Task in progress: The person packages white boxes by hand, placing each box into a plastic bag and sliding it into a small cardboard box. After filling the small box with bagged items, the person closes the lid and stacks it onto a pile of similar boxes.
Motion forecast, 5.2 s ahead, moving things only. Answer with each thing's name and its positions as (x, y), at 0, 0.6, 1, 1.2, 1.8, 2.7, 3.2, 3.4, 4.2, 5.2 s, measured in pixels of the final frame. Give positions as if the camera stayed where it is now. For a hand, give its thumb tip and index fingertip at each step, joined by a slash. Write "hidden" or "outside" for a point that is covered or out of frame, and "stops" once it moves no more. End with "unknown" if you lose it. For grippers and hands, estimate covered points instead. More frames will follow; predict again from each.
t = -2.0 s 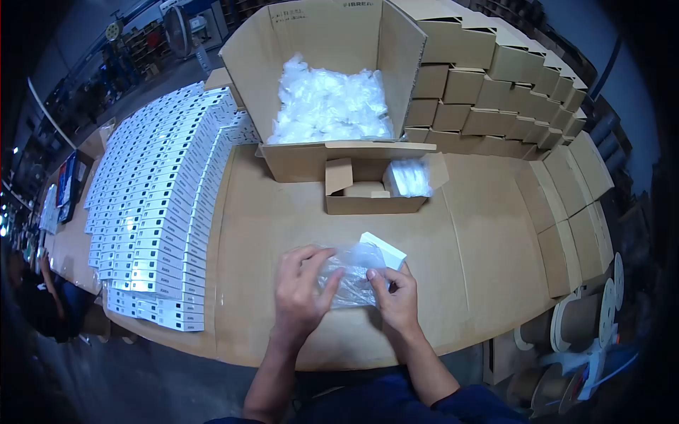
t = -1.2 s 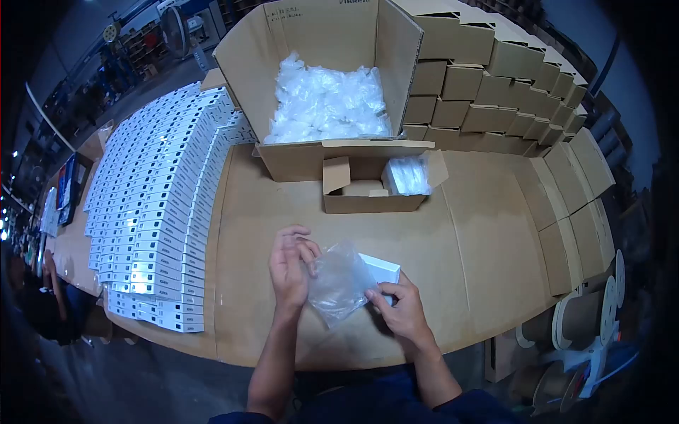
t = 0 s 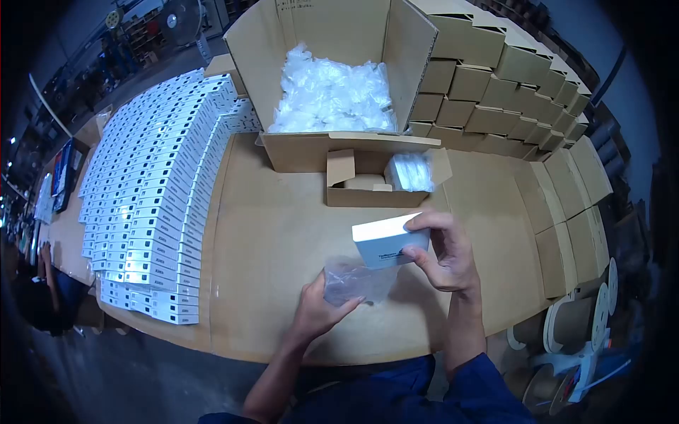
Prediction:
white square box with logo: (390, 241) (376, 239) (381, 235) (375, 238) (352, 224) (345, 253) (349, 265) stops
clear plastic bag: (359, 282) (357, 282) (355, 279) (358, 281) (351, 280) (347, 288) (349, 274) (353, 266) (348, 262) (350, 271)
left hand: (361, 298)/(348, 269) (359, 292)/(344, 269) (355, 291)/(341, 270) (358, 293)/(343, 270) (352, 292)/(342, 265) (315, 267)/(333, 260) (316, 262)/(331, 244) (313, 264)/(331, 242) (323, 256)/(339, 259) (341, 278)/(344, 264)
right hand: (402, 254)/(409, 223) (396, 246)/(385, 247) (399, 242)/(389, 242) (392, 245)/(381, 246) (375, 224)/(359, 212) (372, 239)/(364, 219) (380, 255)/(376, 251) (380, 257)/(376, 246) (390, 249)/(378, 244) (368, 271)/(374, 246)

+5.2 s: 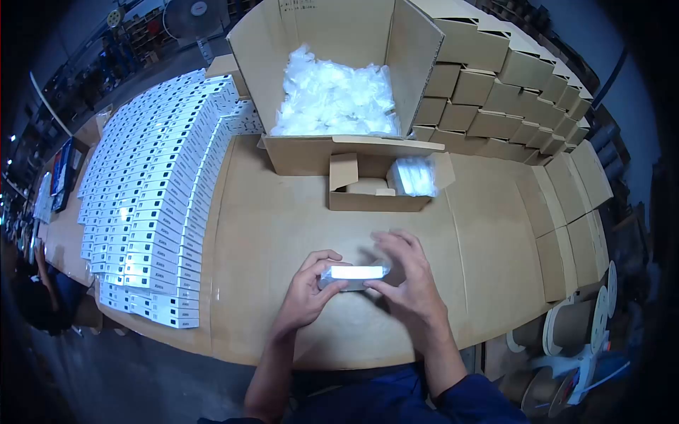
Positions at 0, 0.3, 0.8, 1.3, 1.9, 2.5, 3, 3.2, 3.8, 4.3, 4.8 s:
white square box with logo: (354, 276) (357, 260) (399, 168) (393, 169) (394, 175) stops
clear plastic bag: (353, 277) (352, 259) (400, 166) (393, 167) (394, 174) stops
white square box with logo: hidden hidden hidden hidden hidden hidden (229, 128) (224, 138) (381, 49) (394, 35) (377, 56)
clear plastic bag: hidden hidden hidden hidden hidden hidden hidden hidden (327, 85) (360, 72) (342, 51)
left hand: (344, 284)/(347, 269) (344, 273)/(340, 241) (328, 232)/(336, 193) (318, 224)/(335, 191) (294, 220)/(295, 194) (243, 142)/(237, 116) (235, 136)/(235, 125) (222, 158)/(217, 142) (329, 86)/(329, 77) (356, 73)/(356, 69) (319, 35)/(311, 36)
right hand: (371, 277)/(377, 251) (380, 274)/(382, 263) (409, 193)/(416, 192) (398, 183)/(404, 182) (380, 201)/(389, 175) (277, 188)/(278, 173) (270, 187)/(274, 171) (265, 175)/(267, 135) (382, 50)/(370, 50) (385, 40)/(380, 32) (362, 49)/(358, 63)

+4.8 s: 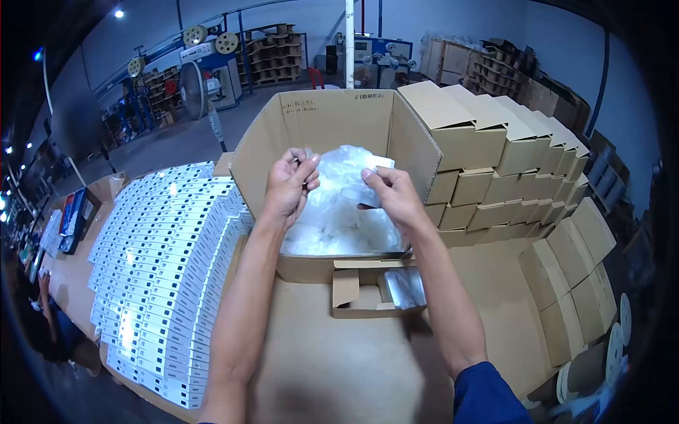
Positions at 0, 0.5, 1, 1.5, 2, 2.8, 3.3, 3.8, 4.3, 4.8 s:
white square box with logo: (376, 178) (411, 264) (405, 343) (384, 354) (382, 361) (371, 369) (376, 370) (391, 369) (408, 358) (369, 364)
clear plastic bag: (342, 176) (376, 263) (376, 371) (351, 361) (338, 358) (349, 388) (356, 388) (347, 377) (347, 374) (362, 383)
left hand: (318, 159)/(311, 159) (341, 256)/(343, 244) (363, 355)/(364, 347) (299, 325)/(314, 310) (314, 351)/(330, 352) (316, 355)/(329, 363) (359, 388)/(351, 379) (309, 354)/(296, 339) (359, 391)/(349, 370) (364, 395)/(352, 372)
right hand: (360, 174)/(358, 186) (399, 275)/(398, 279) (385, 389)/(392, 340) (374, 372)/(372, 370) (358, 381)/(367, 382) (357, 394)/(362, 380) (360, 392)/(370, 384) (374, 388)/(382, 385) (401, 376)/(400, 365) (384, 372)/(408, 360)

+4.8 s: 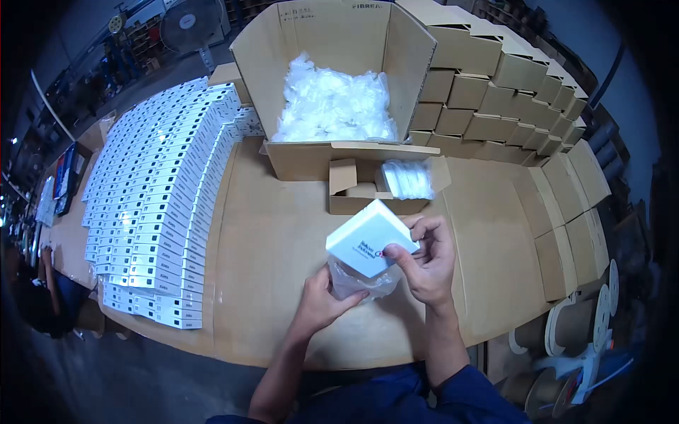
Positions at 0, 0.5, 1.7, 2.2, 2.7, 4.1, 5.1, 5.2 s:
white square box with logo: (371, 240) (371, 252) (349, 276) (357, 280) (354, 277) (399, 211) (387, 173) (386, 172)
clear plastic bag: (362, 279) (356, 274) (348, 271) (355, 277) (354, 271) (392, 208) (387, 169) (386, 169)
left hand: (364, 293)/(351, 266) (362, 292)/(347, 258) (312, 267)/(322, 248) (338, 271)/(348, 264) (325, 261)/(342, 262) (353, 248)/(350, 209) (364, 236)/(377, 207) (363, 236)/(376, 208)
right hand: (388, 249)/(413, 235) (381, 249)/(395, 240) (376, 270)/(380, 268) (381, 263)/(388, 258) (366, 292)/(360, 280) (415, 235)/(417, 229) (389, 187)/(397, 181) (388, 186)/(395, 180)

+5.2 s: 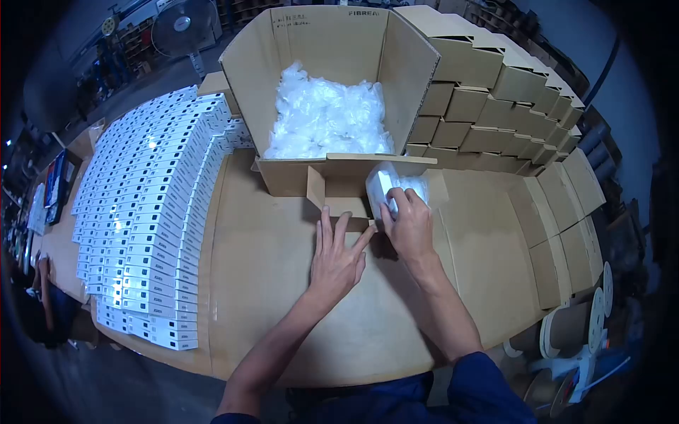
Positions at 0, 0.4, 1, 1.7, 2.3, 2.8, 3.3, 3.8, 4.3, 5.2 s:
white square box with logo: hidden hidden hidden hidden hidden (237, 162) (376, 80) (351, 89) (370, 204) (360, 277)
clear plastic bag: hidden hidden hidden hidden hidden hidden (331, 116) (331, 105) (343, 223) (339, 289)
left hand: (359, 255)/(373, 228) (358, 258)/(371, 231) (348, 252)/(363, 228) (236, 175)/(234, 159) (238, 149)/(239, 137) (241, 198)/(234, 179) (323, 119)/(321, 112) (317, 88)/(321, 96) (332, 217)/(331, 218) (343, 288)/(341, 263)
right hand: (385, 205)/(392, 199) (380, 206)/(384, 202) (376, 208)/(389, 201) (269, 209)/(266, 189) (261, 213)/(266, 201) (246, 184)/(241, 152) (369, 92)/(365, 88) (347, 114)/(348, 101) (356, 234)/(360, 227) (376, 272)/(362, 268)

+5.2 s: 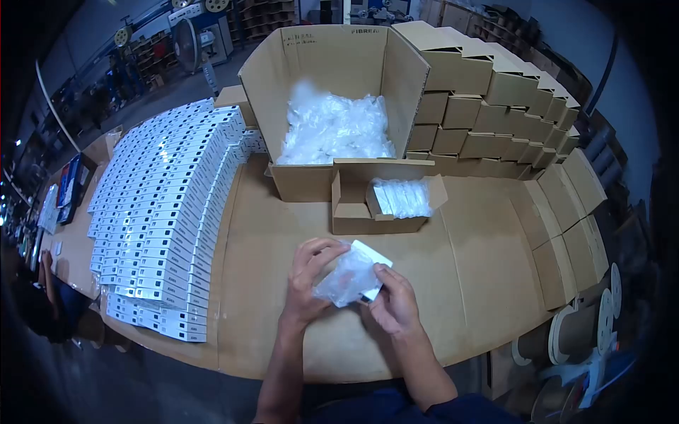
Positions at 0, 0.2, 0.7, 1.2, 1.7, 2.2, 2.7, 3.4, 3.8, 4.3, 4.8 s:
white square box with logo: (363, 270) (358, 281) (379, 264) (369, 272) (383, 263) (375, 261) (407, 242) (351, 257) (336, 250) (345, 245) (335, 258)
clear plastic bag: (343, 280) (339, 276) (344, 267) (345, 287) (339, 263) (341, 277) (344, 289) (347, 294) (339, 294) (335, 291) (337, 303)
left hand: (347, 279)/(345, 253) (345, 264)/(338, 253) (305, 253)/(315, 255) (342, 256)/(338, 257) (306, 258)/(307, 244) (352, 293)/(333, 266) (350, 299)/(330, 272) (353, 301)/(326, 273) (349, 300)/(323, 269) (344, 299)/(321, 268) (308, 275)/(319, 267)
right hand: (378, 265)/(365, 262) (369, 274)/(355, 276) (367, 278)/(369, 278) (361, 288)/(365, 286) (376, 282)/(377, 281) (367, 279)/(367, 275) (406, 263)/(421, 241) (376, 267)/(361, 263) (355, 249)/(359, 222) (365, 243)/(376, 222) (352, 255)/(354, 233)

